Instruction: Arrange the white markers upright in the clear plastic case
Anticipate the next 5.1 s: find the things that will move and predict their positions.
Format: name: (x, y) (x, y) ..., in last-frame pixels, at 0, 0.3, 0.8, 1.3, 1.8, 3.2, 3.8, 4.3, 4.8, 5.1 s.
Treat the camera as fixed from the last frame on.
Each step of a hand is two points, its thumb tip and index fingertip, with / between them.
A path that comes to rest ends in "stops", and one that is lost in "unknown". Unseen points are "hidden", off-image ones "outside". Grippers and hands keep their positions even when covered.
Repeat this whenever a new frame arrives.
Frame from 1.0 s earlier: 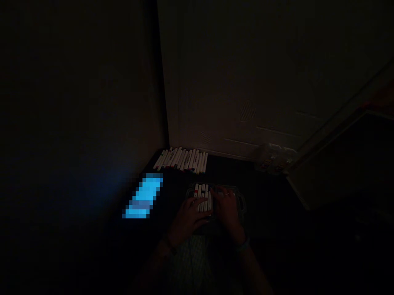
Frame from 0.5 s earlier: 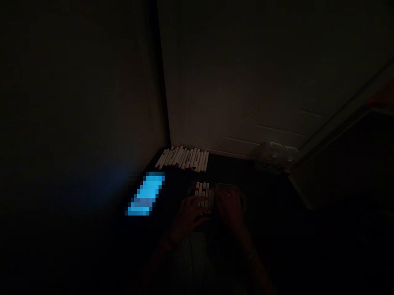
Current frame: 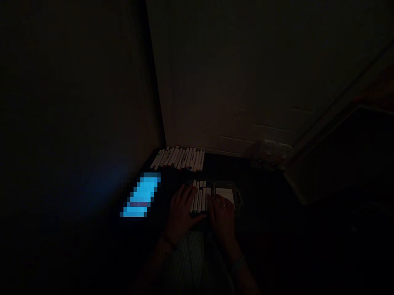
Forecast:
white marker: (156, 159) (156, 159) (156, 159) (156, 159) (156, 159) (156, 159) (158, 157) (168, 154) (221, 201) (224, 210)

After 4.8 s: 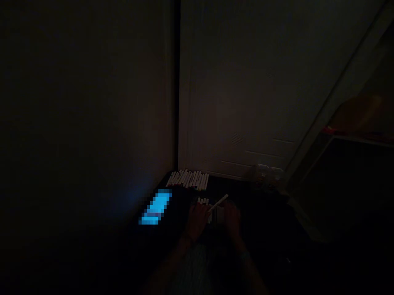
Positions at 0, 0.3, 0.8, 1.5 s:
white marker: (217, 204) (219, 212) (211, 225) (211, 221)
left hand: (209, 214)/(212, 209) (206, 215)/(212, 211) (201, 216)/(204, 212) (200, 210)/(202, 209)

